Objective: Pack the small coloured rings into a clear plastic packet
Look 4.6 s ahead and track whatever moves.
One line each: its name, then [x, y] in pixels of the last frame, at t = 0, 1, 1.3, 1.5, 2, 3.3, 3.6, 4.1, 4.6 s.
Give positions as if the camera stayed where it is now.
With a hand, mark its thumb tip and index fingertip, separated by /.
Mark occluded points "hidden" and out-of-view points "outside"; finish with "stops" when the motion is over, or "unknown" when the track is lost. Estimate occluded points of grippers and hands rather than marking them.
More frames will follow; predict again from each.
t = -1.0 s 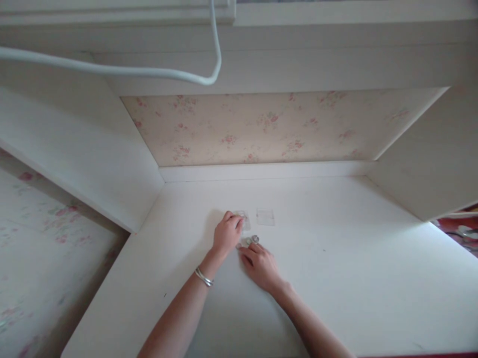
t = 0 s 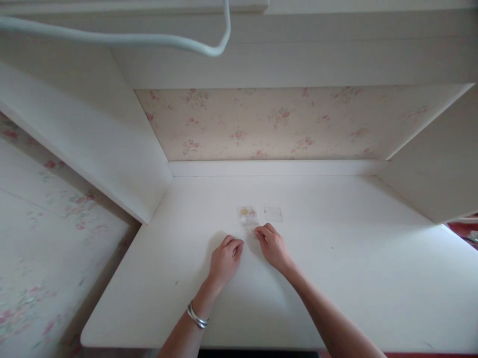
left hand: [241, 245]/[245, 245] [241, 250]/[245, 252] [246, 248]/[250, 248] [254, 245]/[256, 240] [258, 239]/[259, 241] [248, 241]/[250, 242] [256, 253]/[258, 251] [261, 249]/[262, 252] [261, 247]/[261, 248]
right hand: [258, 232]/[254, 235] [262, 205]/[259, 207] [270, 223]/[266, 224] [271, 232]/[266, 232] [272, 237]/[266, 236] [258, 232]/[255, 232] [250, 222]/[248, 224] [277, 232]/[272, 232] [272, 237]/[266, 233]

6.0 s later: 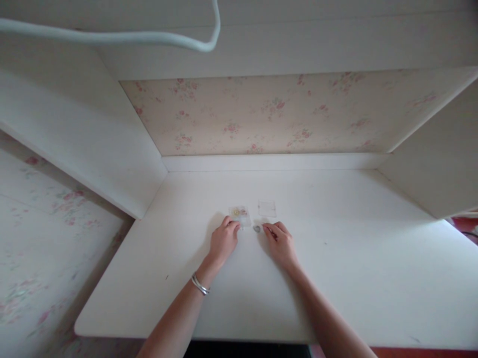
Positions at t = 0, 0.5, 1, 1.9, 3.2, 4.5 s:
small grey-purple ring: [257, 229] [257, 229] [257, 229] [260, 230] [246, 224] hidden
left hand: [238, 226]/[241, 227] [254, 249]/[257, 252] [253, 244]/[255, 249] [256, 233]/[257, 231] [234, 237]/[237, 230] [252, 227]/[254, 228]
right hand: [267, 228]/[262, 227] [260, 229]/[255, 226] [267, 226]/[263, 224] [266, 229]/[262, 229] [251, 226]/[247, 225] [264, 234]/[260, 232]

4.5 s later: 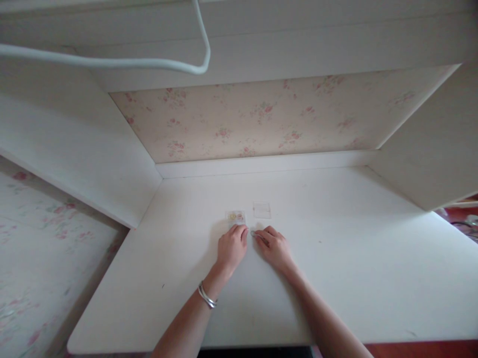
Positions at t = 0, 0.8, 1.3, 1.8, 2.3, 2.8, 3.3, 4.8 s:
clear plastic lid: [261, 211] [261, 211] [261, 211] [261, 211] [261, 211] [261, 211] [259, 212] [240, 221]
left hand: [246, 230]/[248, 231] [238, 243]/[241, 243] [238, 246]/[242, 246] [255, 241]/[257, 241] [250, 242]/[254, 241] [240, 226]/[242, 225] [221, 229]/[223, 229] [228, 230]/[226, 218]
right hand: [258, 236]/[254, 234] [256, 231]/[252, 232] [253, 226]/[250, 226] [264, 224]/[260, 225] [264, 225]/[260, 225] [264, 226]/[260, 226] [255, 215]/[257, 214] [246, 221]/[245, 219]

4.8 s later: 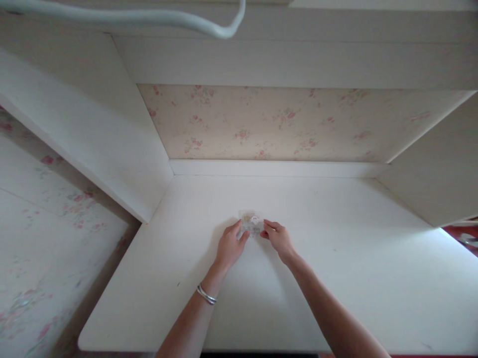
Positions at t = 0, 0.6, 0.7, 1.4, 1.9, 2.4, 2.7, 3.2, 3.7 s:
clear plastic ring box: [248, 226] [249, 225] [249, 226] [248, 231] [250, 233] [250, 232] [251, 232] [259, 231] [329, 211]
clear plastic lid: [255, 224] [253, 223] [252, 224] [249, 229] [250, 231] [250, 230] [251, 230] [259, 229] [329, 209]
right hand: [264, 224]/[261, 221] [261, 225]/[257, 226] [261, 226]/[257, 223] [259, 225]/[253, 221] [258, 225]/[252, 220] [254, 241]/[253, 220] [252, 242]/[253, 219] [255, 239]/[254, 220] [322, 214]/[328, 205]

